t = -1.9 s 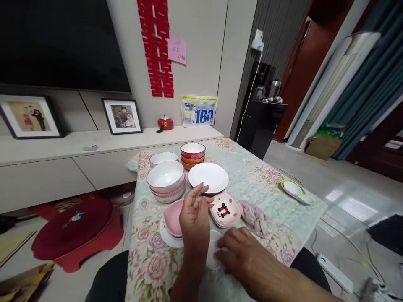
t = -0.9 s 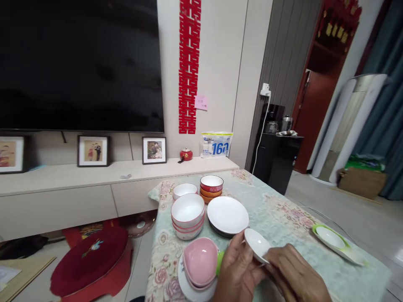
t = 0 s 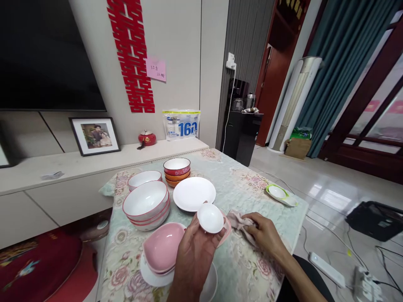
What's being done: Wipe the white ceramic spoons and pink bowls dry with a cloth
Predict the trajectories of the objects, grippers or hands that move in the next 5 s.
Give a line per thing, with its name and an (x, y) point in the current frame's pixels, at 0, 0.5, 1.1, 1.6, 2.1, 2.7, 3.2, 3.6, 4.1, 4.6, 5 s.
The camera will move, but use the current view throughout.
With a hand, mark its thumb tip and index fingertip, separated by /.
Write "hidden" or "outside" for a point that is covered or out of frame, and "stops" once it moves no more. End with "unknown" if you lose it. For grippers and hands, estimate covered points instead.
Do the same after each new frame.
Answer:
small white ceramic bowl: (210, 218) (216, 216) (223, 214) (222, 216) (222, 218) (222, 220) (219, 217) (216, 215) (212, 212) hidden hidden
pale pink cloth: (242, 225) (219, 225) (252, 223) (234, 208) (236, 215) (232, 214) (218, 217) (227, 213) (230, 213) (223, 206) (229, 207)
left hand: (200, 215)/(204, 202) (212, 219)/(214, 203) (228, 225)/(219, 201) (220, 219)/(224, 206) (225, 231)/(216, 204) (228, 230)/(221, 204) (221, 226)/(212, 201) (232, 229)/(215, 202) (218, 218)/(210, 201) (209, 216)/(201, 202) (215, 217)/(205, 199)
right hand: (247, 225)/(241, 220) (220, 224)/(216, 223) (226, 217)/(224, 219) (224, 221)/(220, 221) (223, 215)/(222, 218) (225, 213)/(223, 215) (228, 224)/(227, 229) (222, 214)/(217, 203) (224, 218)/(214, 224) (217, 227)/(212, 229) (221, 229)/(217, 233)

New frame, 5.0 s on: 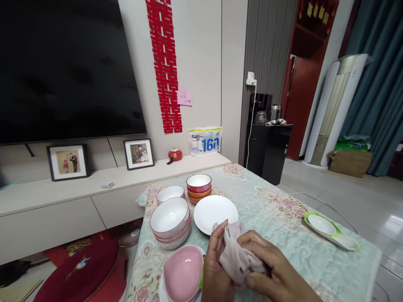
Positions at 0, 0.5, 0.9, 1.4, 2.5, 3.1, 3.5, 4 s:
small white ceramic bowl: hidden hidden (229, 240) (230, 241) hidden (244, 254) (249, 260) (248, 264)
pale pink cloth: (238, 256) (237, 255) (236, 264) (240, 266) (250, 268) (267, 264) (269, 268) (271, 275)
left hand: (235, 248)/(225, 223) (230, 247)/(225, 225) (223, 239)/(229, 225) (221, 239)/(229, 227) unknown
right hand: (242, 267)/(238, 271) (245, 259)/(242, 271) (240, 264)/(234, 265) (247, 256)/(241, 273) (249, 256)/(247, 267) (256, 235)/(256, 242) (261, 233)/(256, 234) (260, 261)/(251, 256)

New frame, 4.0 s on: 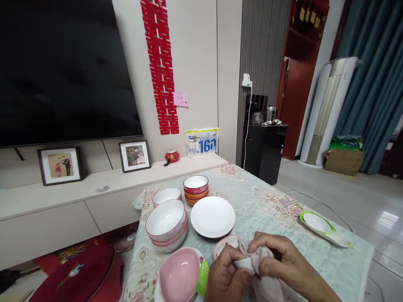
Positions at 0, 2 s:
small white ceramic bowl: (244, 264) (253, 243)
pale pink cloth: (266, 275) (275, 269)
left hand: (250, 269)/(245, 268) (245, 249)/(241, 244)
right hand: (255, 261)/(247, 257) (271, 238)/(262, 227)

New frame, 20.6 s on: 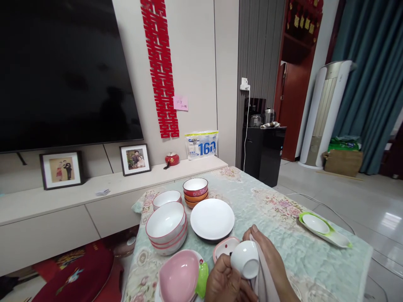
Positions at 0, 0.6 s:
pale pink cloth: (264, 275) (255, 285)
left hand: (241, 269)/(241, 272) (233, 263)/(237, 255)
right hand: (249, 225)/(246, 248) (243, 230)/(243, 238)

